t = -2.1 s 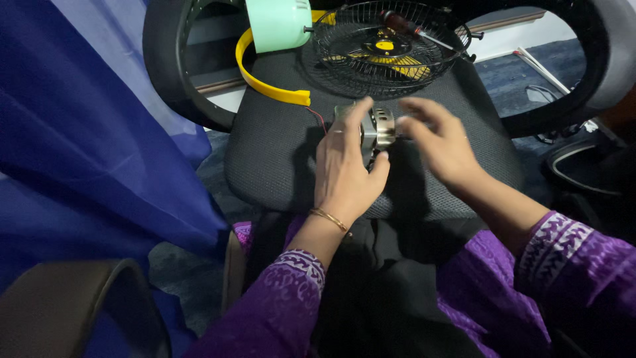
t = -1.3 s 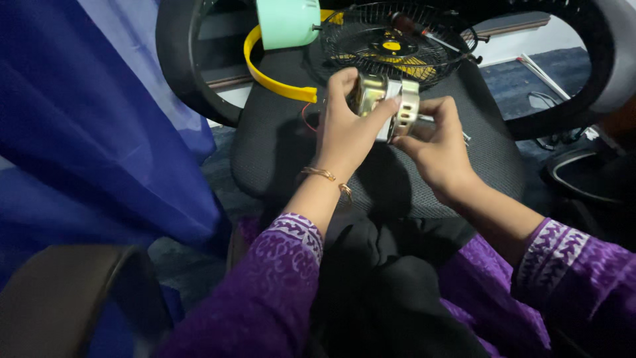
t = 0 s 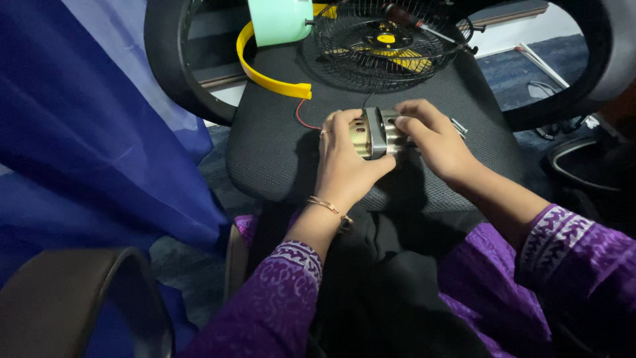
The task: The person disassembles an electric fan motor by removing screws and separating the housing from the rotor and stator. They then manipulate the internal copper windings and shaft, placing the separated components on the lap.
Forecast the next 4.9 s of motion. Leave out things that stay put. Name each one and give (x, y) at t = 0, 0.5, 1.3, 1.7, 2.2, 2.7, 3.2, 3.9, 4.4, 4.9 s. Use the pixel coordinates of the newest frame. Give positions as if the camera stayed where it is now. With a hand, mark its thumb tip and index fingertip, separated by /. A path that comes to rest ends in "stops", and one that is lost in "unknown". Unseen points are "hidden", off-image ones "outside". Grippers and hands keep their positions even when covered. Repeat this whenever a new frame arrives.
left hand: (391, 158)/(356, 111) (392, 161)/(356, 114) (392, 165)/(356, 116) (393, 165)/(356, 116) (393, 166)/(355, 116) (400, 152)/(355, 118) (391, 158)/(363, 96) (369, 151)/(358, 107) (368, 159)/(362, 112) (367, 158)/(363, 112)
right hand: (403, 121)/(396, 111) (402, 121)/(397, 116) (401, 125)/(395, 119) (402, 125)/(398, 118) (403, 127)/(396, 119) (402, 125)/(396, 118) (401, 136)/(401, 114) (408, 131)/(400, 108) (389, 149)/(386, 113) (395, 148)/(392, 112)

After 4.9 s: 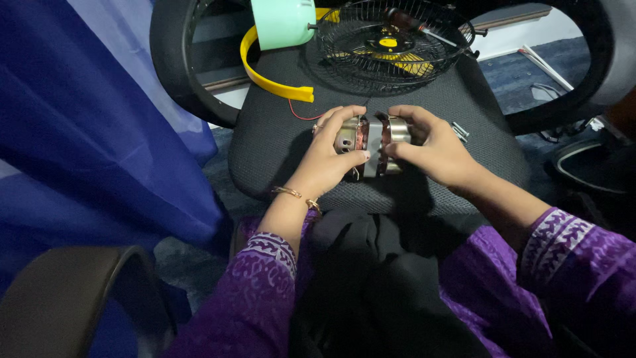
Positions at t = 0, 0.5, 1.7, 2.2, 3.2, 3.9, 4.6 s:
left hand: (365, 160)/(361, 113) (383, 159)/(360, 122) (387, 162)/(360, 111) (388, 148)/(364, 115) (388, 154)/(370, 123) (383, 150)/(367, 125) (386, 149)/(373, 127)
right hand: (393, 149)/(391, 113) (381, 172)/(400, 109) (394, 144)/(398, 109) (401, 132)/(394, 114) (394, 127)/(384, 125) (395, 127)/(381, 123) (398, 128)/(387, 126)

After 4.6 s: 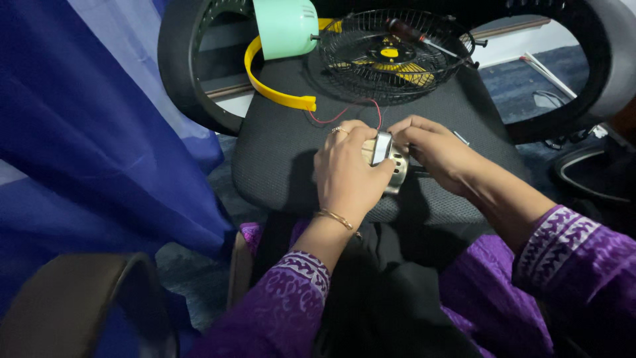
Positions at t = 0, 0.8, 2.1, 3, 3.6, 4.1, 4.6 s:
left hand: (389, 159)/(376, 137) (389, 158)/(373, 135) (391, 152)/(375, 132) (389, 155)/(370, 141) (387, 149)/(363, 131) (380, 145)/(359, 123) (372, 141)/(365, 128)
right hand: (400, 138)/(390, 136) (402, 133)/(391, 134) (404, 136)/(392, 135) (391, 142)/(388, 142) (403, 138)/(400, 121) (401, 130)/(393, 132) (397, 133)/(391, 133)

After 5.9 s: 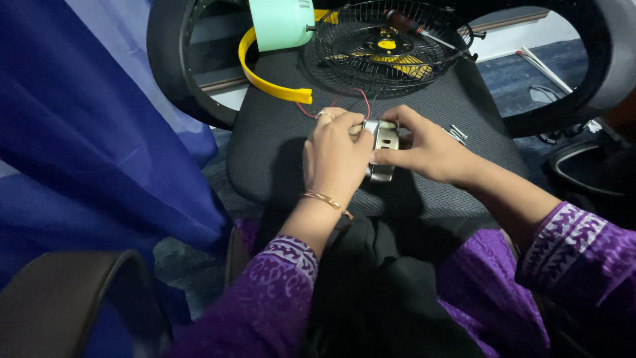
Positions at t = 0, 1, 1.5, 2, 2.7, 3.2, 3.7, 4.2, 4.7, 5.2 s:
left hand: (367, 130)/(360, 118) (387, 135)/(370, 123) stops
right hand: (377, 159)/(382, 127) (398, 125)/(395, 123) (396, 127)/(392, 126) (395, 129)/(393, 129) (398, 127)/(399, 122) (398, 139)/(396, 131) (398, 127)/(391, 125) (395, 125)/(397, 121) (395, 121)/(391, 120) (394, 121)/(389, 121)

